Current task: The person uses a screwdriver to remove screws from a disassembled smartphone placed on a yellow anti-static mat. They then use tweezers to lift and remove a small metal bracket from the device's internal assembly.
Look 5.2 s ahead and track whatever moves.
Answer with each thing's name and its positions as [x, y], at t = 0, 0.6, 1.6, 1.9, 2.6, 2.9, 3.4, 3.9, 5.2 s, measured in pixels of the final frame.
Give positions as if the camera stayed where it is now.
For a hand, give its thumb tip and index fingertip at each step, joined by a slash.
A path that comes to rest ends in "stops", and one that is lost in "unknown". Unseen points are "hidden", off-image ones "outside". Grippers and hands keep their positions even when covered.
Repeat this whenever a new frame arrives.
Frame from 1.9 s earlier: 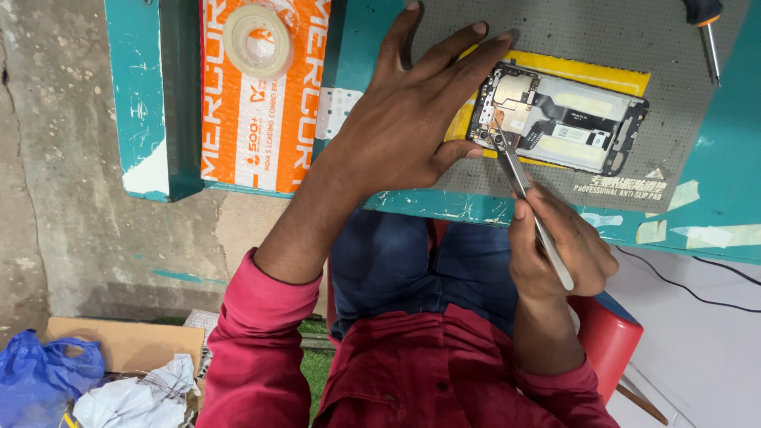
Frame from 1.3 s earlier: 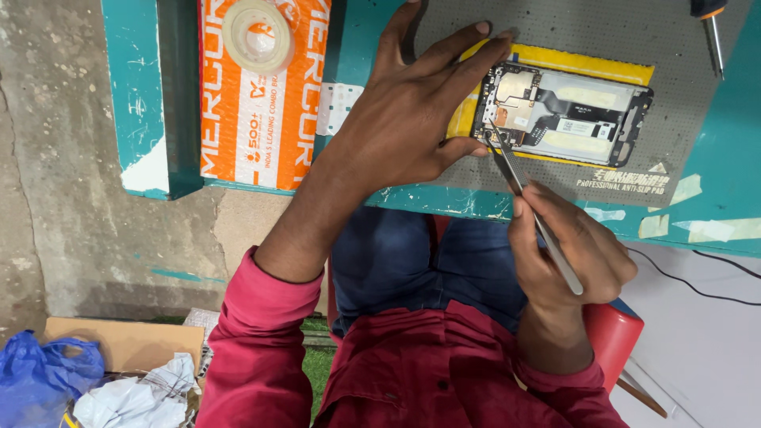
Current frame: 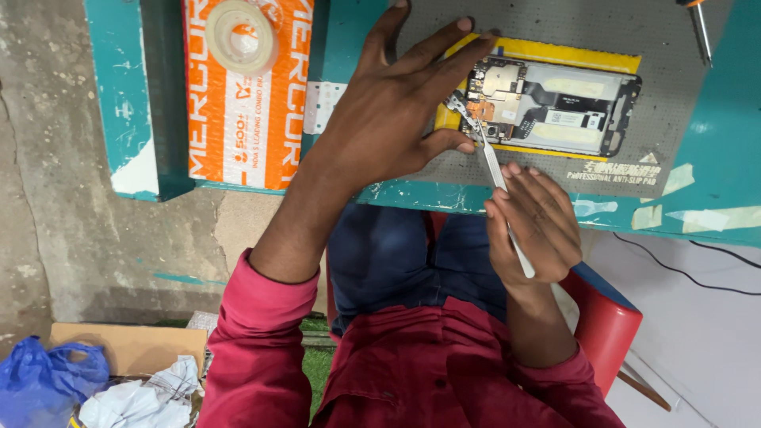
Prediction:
silver metal tweezers: [504, 197] [635, 181] outside outside outside outside [756, 155] [746, 125] [746, 125]
small metal bracket: [461, 109] [476, 104] [491, 95] [503, 97] [517, 95] [516, 94] [515, 84] [491, 87] [448, 92]
left hand: [471, 153]/[490, 38] [476, 144]/[498, 47] [480, 132]/[479, 71] [477, 123]/[473, 77] [478, 109]/[473, 81] [476, 109]/[466, 84] [467, 103]/[460, 89] [432, 64]/[449, 45] [436, 66]/[432, 60]
right hand: [490, 194]/[498, 191] [588, 187]/[603, 185] outside outside [754, 202]/outside [716, 190]/[727, 169] [716, 188]/[719, 170] [532, 136]/[545, 105] unknown

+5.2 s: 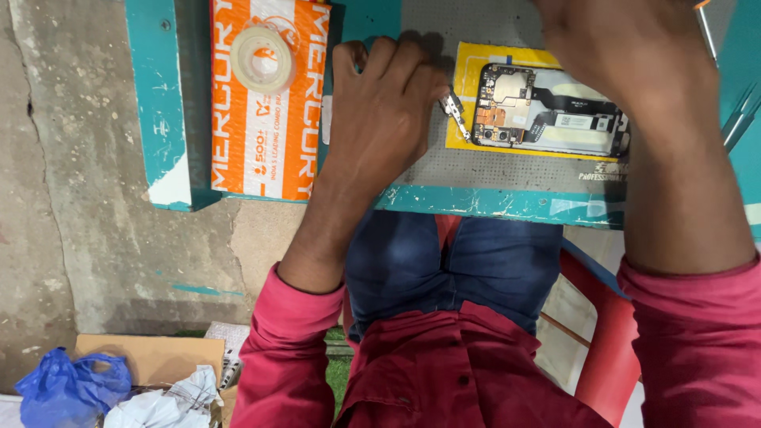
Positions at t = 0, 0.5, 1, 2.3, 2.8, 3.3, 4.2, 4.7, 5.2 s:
disassembled smartphone: [554, 112] [554, 112] [554, 112] [597, 111] [645, 93] [662, 96] [699, 79] [687, 77] [607, 95]
small metal bracket: [454, 113] [472, 101] stops
yellow padded packet: [541, 101] [541, 101] [541, 101] [541, 101] [541, 101] [541, 101] [565, 102] [565, 104] [547, 100]
left hand: [442, 84]/[437, 79] [430, 22]/[431, 1] [406, 26]/outside [399, 197]/[407, 177] [398, 192]/[409, 176] [401, 189]/[412, 175] [539, 135]/[556, 117] [556, 105]/[561, 88] unknown

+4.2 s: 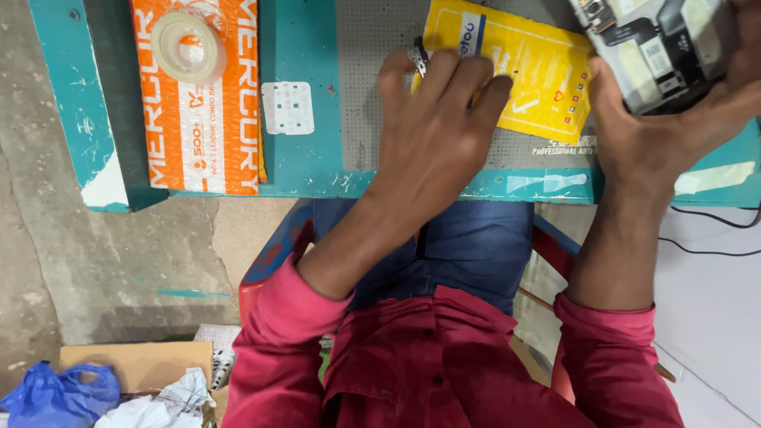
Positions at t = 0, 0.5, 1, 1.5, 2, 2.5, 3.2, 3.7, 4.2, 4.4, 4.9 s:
disassembled smartphone: [652, 33] [640, 33] [549, 57] [512, 67] [506, 67] [504, 73] [505, 83] [502, 81] stops
yellow padded packet: [509, 69] [512, 72] [491, 68] stops
left hand: [483, 106]/[497, 85] [501, 73]/[505, 54] unknown
right hand: [599, 81]/[745, 39] [594, 84]/[718, 30] [525, 103]/[666, 8] [501, 112]/outside [492, 127]/outside [489, 133]/outside [485, 138]/outside [483, 137]/outside [485, 146]/[556, 13] [507, 126]/[555, 60] [651, 125]/[692, 124]

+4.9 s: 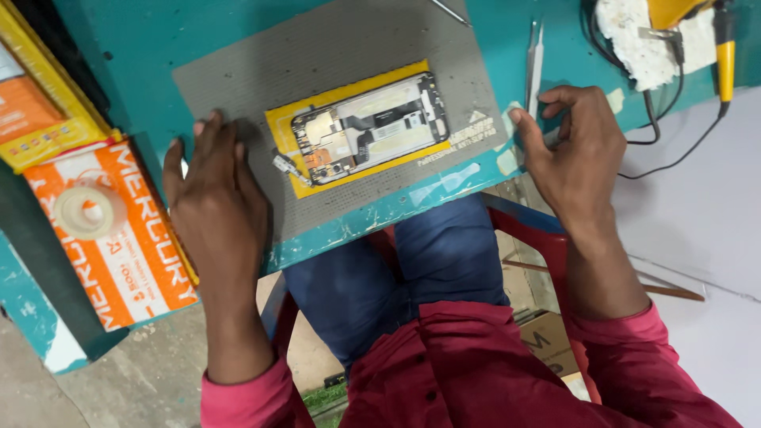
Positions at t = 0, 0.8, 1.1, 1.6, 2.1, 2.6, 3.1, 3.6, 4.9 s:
silver metal tweezers: [534, 81] [518, 165] [524, 200] [633, 198] [687, 175] [680, 203] [656, 195] [641, 198] [626, 187]
left hand: [230, 150]/[229, 129] [275, 198]/[268, 173] [282, 200]/[273, 175] [284, 197]/[275, 176] [280, 198]/[274, 174] [277, 197]/[279, 169] [269, 205]/[275, 175] [267, 214]/[276, 172] [273, 205]/[281, 171]
right hand: [520, 112]/[548, 102] [513, 193]/[516, 177] [526, 222]/[520, 203] [656, 213]/[639, 203] [720, 225]/[714, 207] [711, 212]/[693, 202] [690, 209]/[671, 200] [682, 211]/[656, 204] [659, 199]/[639, 198]

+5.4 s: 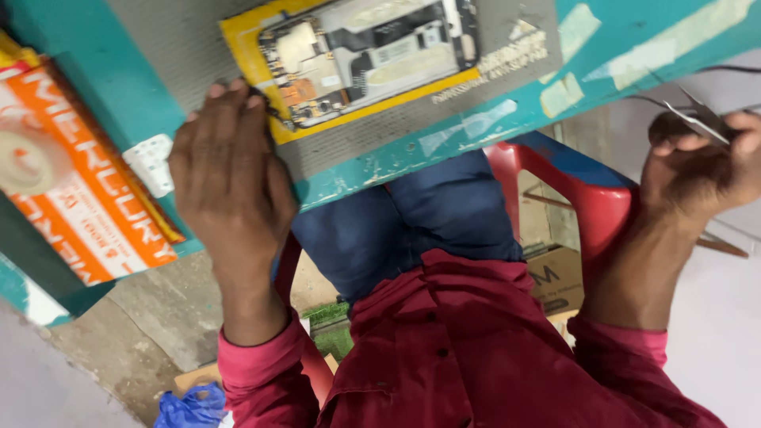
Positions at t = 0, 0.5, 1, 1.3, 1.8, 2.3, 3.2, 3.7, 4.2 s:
silver metal tweezers: [706, 122] [680, 90] [641, 49] [582, 56] [617, 41] [553, 63] [510, 98] [475, 105] outside
left hand: [256, 144]/[255, 100] [262, 151]/[258, 111] [263, 148]/[258, 111] [262, 147]/[253, 111] [283, 145]/[258, 107] [291, 148]/[265, 109] [295, 149]/[275, 113] [293, 145]/[275, 107] [300, 148]/[296, 110]
right hand: [756, 143]/[723, 136] [744, 99]/[689, 90] [670, 47]/[630, 27] [580, 38]/[565, 15] [609, 27]/[602, 2] [546, 55]/[545, 30] [511, 91]/[501, 72] [470, 119]/[470, 103] [564, 7]/outside

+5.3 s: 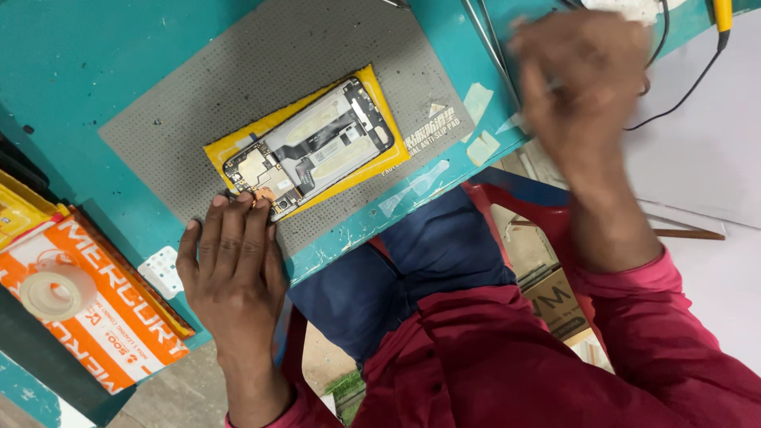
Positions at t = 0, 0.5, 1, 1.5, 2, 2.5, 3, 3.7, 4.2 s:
left hand: [267, 224]/[261, 201] [268, 226]/[263, 201] [269, 226]/[264, 201] [270, 223]/[265, 200] [269, 225]/[263, 202] [270, 225]/[263, 202] [267, 226]/[259, 202] [261, 236]/[243, 209] [260, 246]/[240, 210]
right hand: [531, 58]/[524, 51] [652, 37]/[675, 25] [680, 28]/[695, 30] [638, 54]/[624, 34] [599, 49]/[588, 32] [591, 51]/[590, 32] [569, 42]/[568, 24] [457, 13]/[459, 4] [135, 109]/[153, 90]

